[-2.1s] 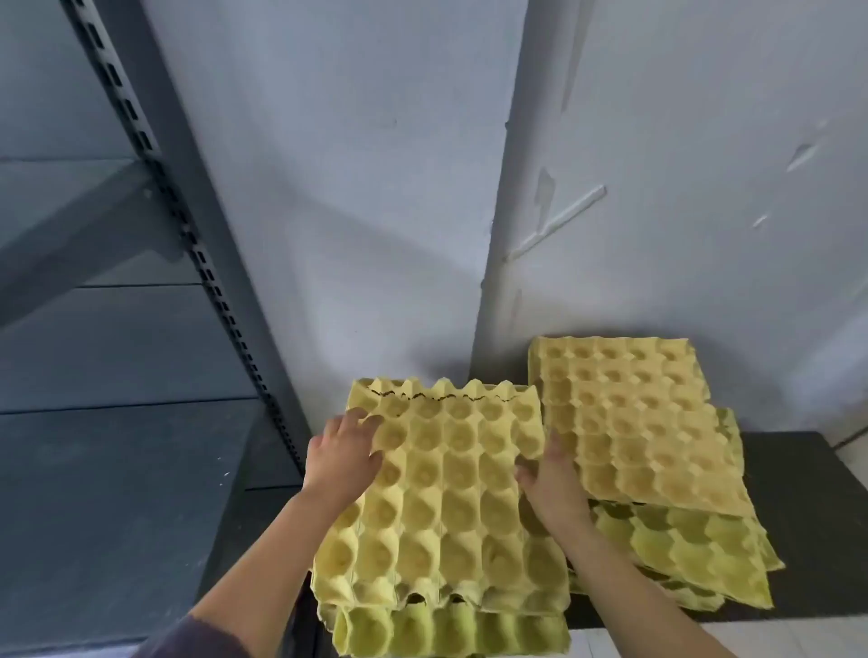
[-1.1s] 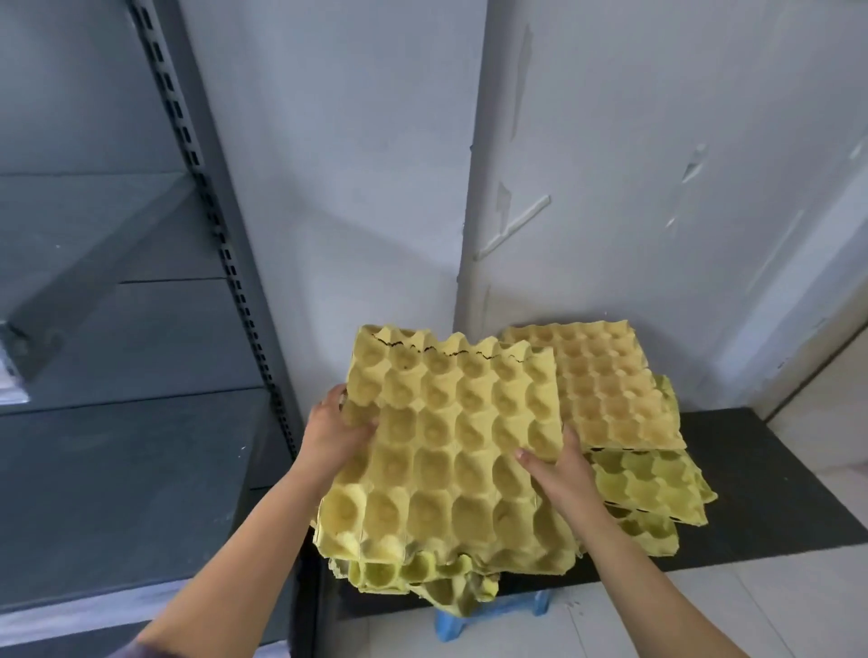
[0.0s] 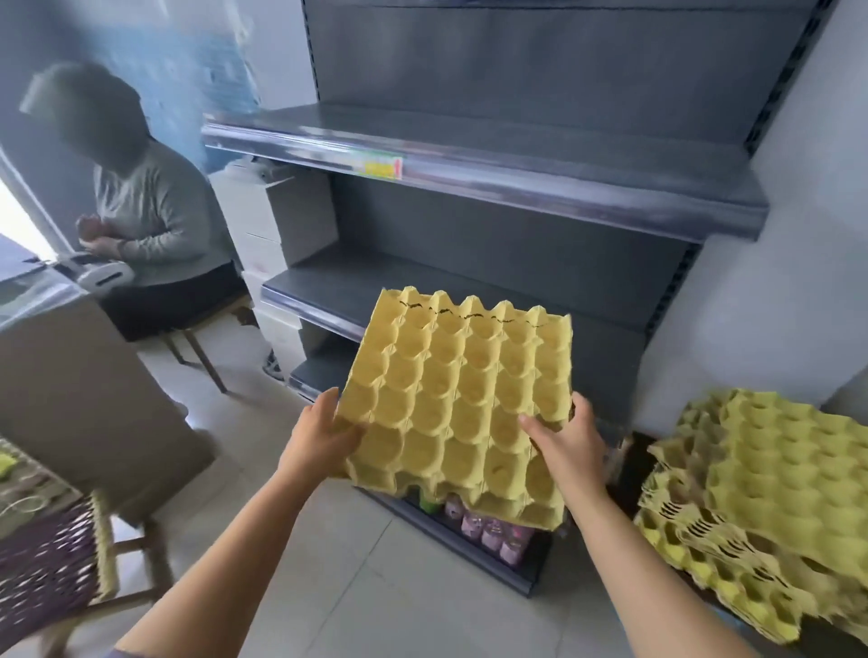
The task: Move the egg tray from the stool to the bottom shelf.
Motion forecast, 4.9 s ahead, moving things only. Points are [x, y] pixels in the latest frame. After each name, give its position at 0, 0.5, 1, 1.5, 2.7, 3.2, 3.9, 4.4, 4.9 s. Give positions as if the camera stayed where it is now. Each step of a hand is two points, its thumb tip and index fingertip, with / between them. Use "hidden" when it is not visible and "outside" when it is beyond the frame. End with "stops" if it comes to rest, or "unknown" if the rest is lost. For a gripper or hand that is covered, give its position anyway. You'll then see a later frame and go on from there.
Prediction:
yellow egg tray with black marks: [458, 400] [373, 333] [355, 289] [349, 267] [356, 269] stops
greenish-yellow egg tray: [793, 475] [793, 475] [793, 475] [793, 475] [793, 475] [793, 475] [793, 475] [844, 489] [848, 479]
left hand: [365, 426]/[355, 401] [298, 357]/[289, 340] [291, 288]/[290, 283] [304, 274]/[301, 262] [402, 300]/[410, 290] [608, 386]/[624, 375] [850, 437]/[859, 433] [785, 485]/[768, 450] [775, 476]/[735, 444]
right hand: [521, 418]/[565, 391] [412, 332]/[453, 317] [381, 290]/[421, 286] [371, 271]/[400, 271] [448, 336]/[463, 327] [700, 456]/[722, 461] outside outside outside

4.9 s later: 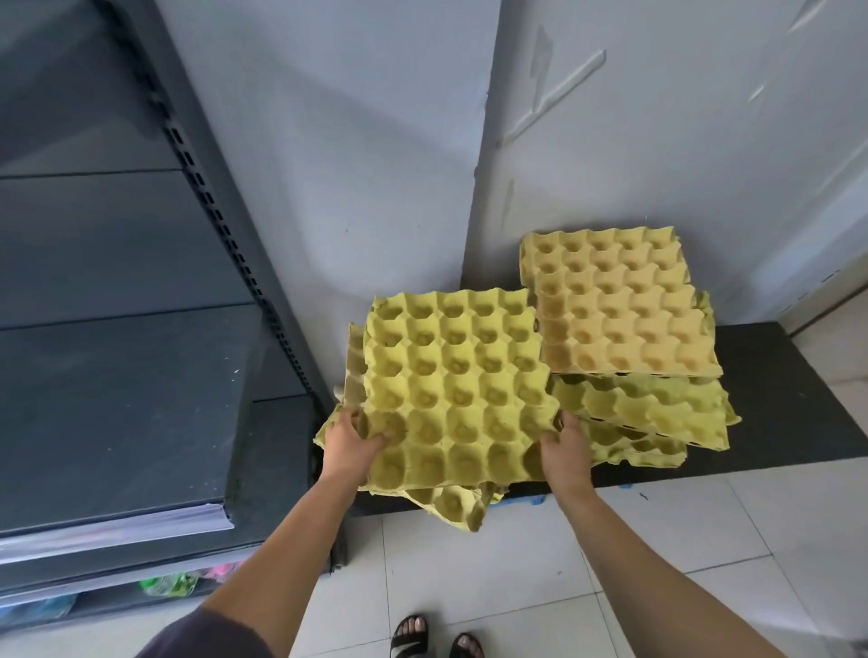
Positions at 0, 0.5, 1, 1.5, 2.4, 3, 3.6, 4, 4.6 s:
greenish-yellow egg tray: [457, 388] [461, 369] [436, 385] [424, 374] [112, 402] [74, 411] [61, 415] stops
beige egg tray: [354, 364] [354, 364] [354, 364] [354, 364] [354, 364] [354, 364] [354, 364] [354, 364] [437, 392]
left hand: [395, 434]/[363, 408] [383, 394]/[363, 380] [371, 435]/[349, 411] [349, 418]/[335, 407] outside outside outside/[5, 451] [212, 451]/[219, 447] [384, 450]/[388, 415]
right hand: [547, 431]/[550, 408] [549, 400]/[555, 386] [517, 418]/[543, 403] [511, 415]/[524, 400] [209, 420]/[242, 402] [142, 436]/[183, 412] [153, 476]/[153, 456] [332, 460]/[329, 448] [517, 445]/[524, 417]

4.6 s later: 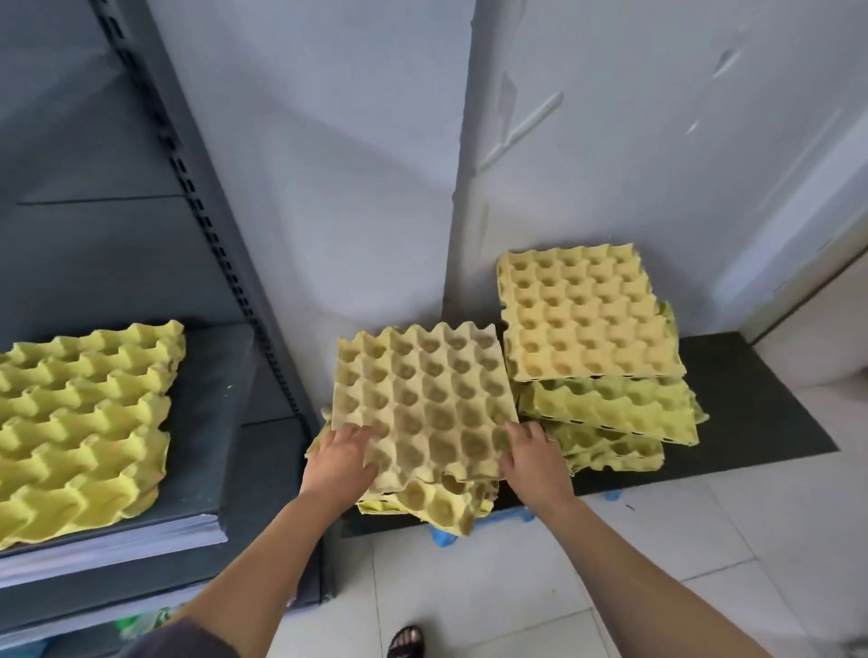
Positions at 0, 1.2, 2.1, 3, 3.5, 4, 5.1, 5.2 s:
beige egg tray: [423, 403] [344, 472] outside outside outside outside hidden hidden
left hand: [374, 457]/[376, 424] [258, 562]/[193, 521] unknown
right hand: [502, 447]/[507, 420] [472, 491]/[479, 454] outside outside outside outside [257, 569]/[275, 542] [320, 538]/[340, 510]

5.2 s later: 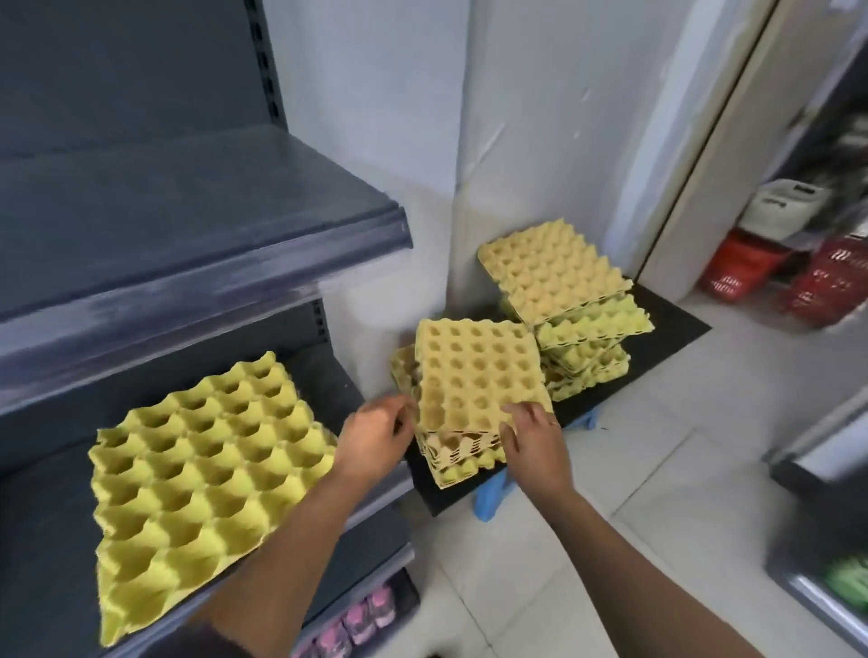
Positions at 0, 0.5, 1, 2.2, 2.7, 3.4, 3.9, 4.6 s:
yellow nested egg trays: [480, 374] [480, 374] [461, 401] [472, 378] [478, 387] [446, 370] [314, 402] [207, 458]
left hand: [407, 413]/[414, 400] [475, 381]/[473, 373] [445, 414]/[433, 400] [489, 379]/[440, 383] [493, 380]/[468, 388] [480, 390]/[430, 395] [320, 498]/[252, 494] [110, 580]/[43, 588]
right hand: [505, 426]/[504, 409] [564, 380]/[560, 370] [539, 393]/[544, 397] [579, 385]/[571, 383] [582, 382]/[580, 388] [558, 372]/[553, 374] [443, 398]/[440, 383] [272, 443]/[287, 415]

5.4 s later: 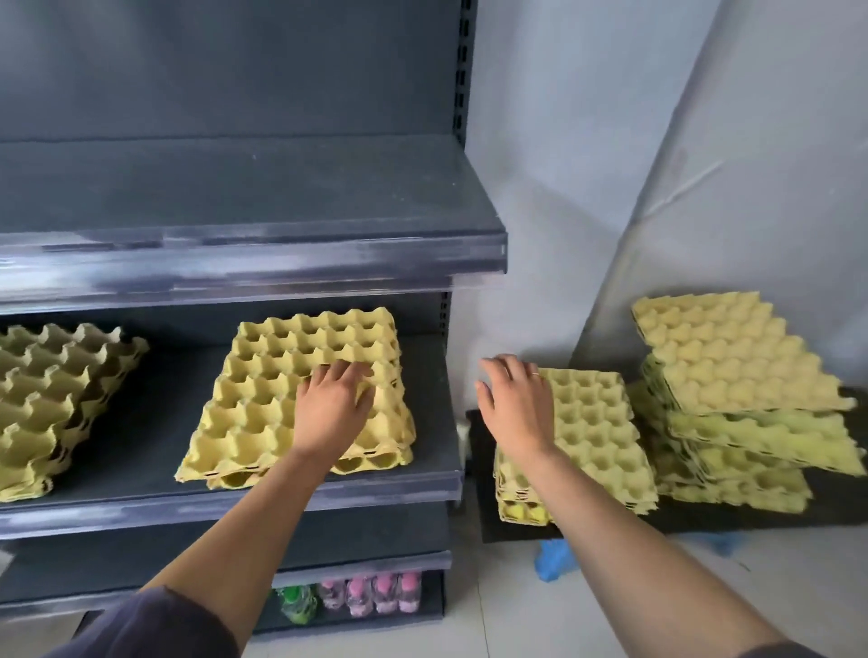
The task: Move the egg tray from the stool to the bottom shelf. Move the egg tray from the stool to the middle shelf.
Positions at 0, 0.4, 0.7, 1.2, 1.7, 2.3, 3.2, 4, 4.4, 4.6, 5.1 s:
orange-yellow nested egg trays: [735, 353] [735, 353] [735, 353] [691, 364] [675, 377] [648, 359] [452, 399] [129, 548] outside outside outside
left hand: [369, 383]/[367, 366] [625, 396]/[624, 389] [728, 376]/[728, 369] [706, 347]/[698, 332] [686, 372]/[648, 356] [677, 374]/[649, 354] [504, 476]/[444, 452] outside outside outside outside
right hand: [482, 389]/[485, 374] [729, 417]/[725, 399] [817, 407]/[805, 390] [818, 365]/[817, 352] [793, 376]/[807, 364] [799, 353]/[792, 347] [615, 400]/[608, 389] [317, 480]/[319, 436] outside outside outside

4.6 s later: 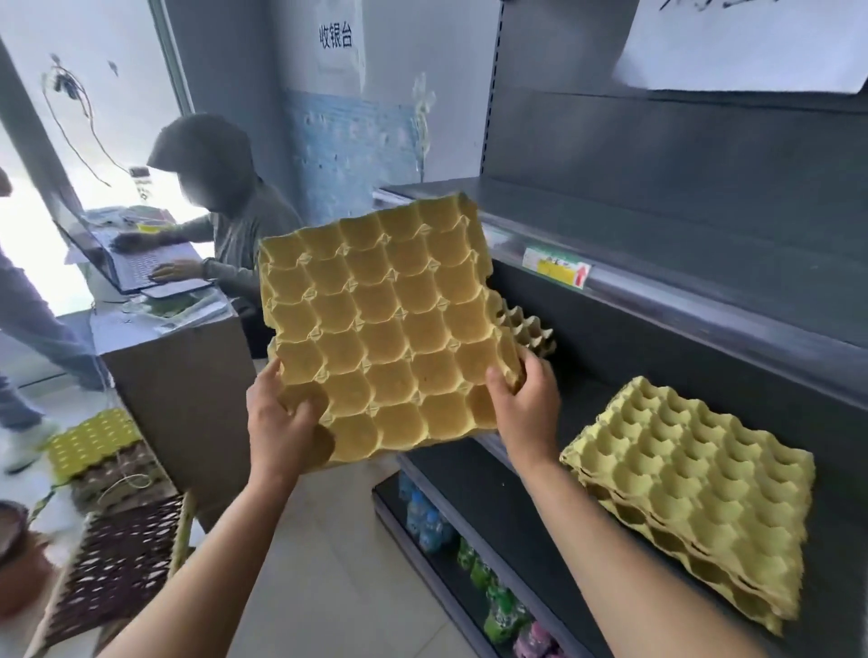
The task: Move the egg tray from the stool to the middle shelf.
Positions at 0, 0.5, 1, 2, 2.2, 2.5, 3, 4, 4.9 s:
orange-yellow nested egg trays: [382, 330] [451, 184] [512, 198] [531, 220] [510, 209] [510, 209] hidden hidden hidden
left hand: [313, 399]/[281, 360] [372, 201]/[351, 170] [412, 152]/[413, 152] [451, 157]/[462, 157] [499, 156]/[503, 164] [695, 245]/[692, 256] outside outside outside
right hand: [488, 367]/[509, 348] [509, 195]/[529, 175] [509, 164]/[525, 155] [500, 169]/[516, 167] [561, 171]/[583, 170] [812, 277]/[841, 275] outside outside outside

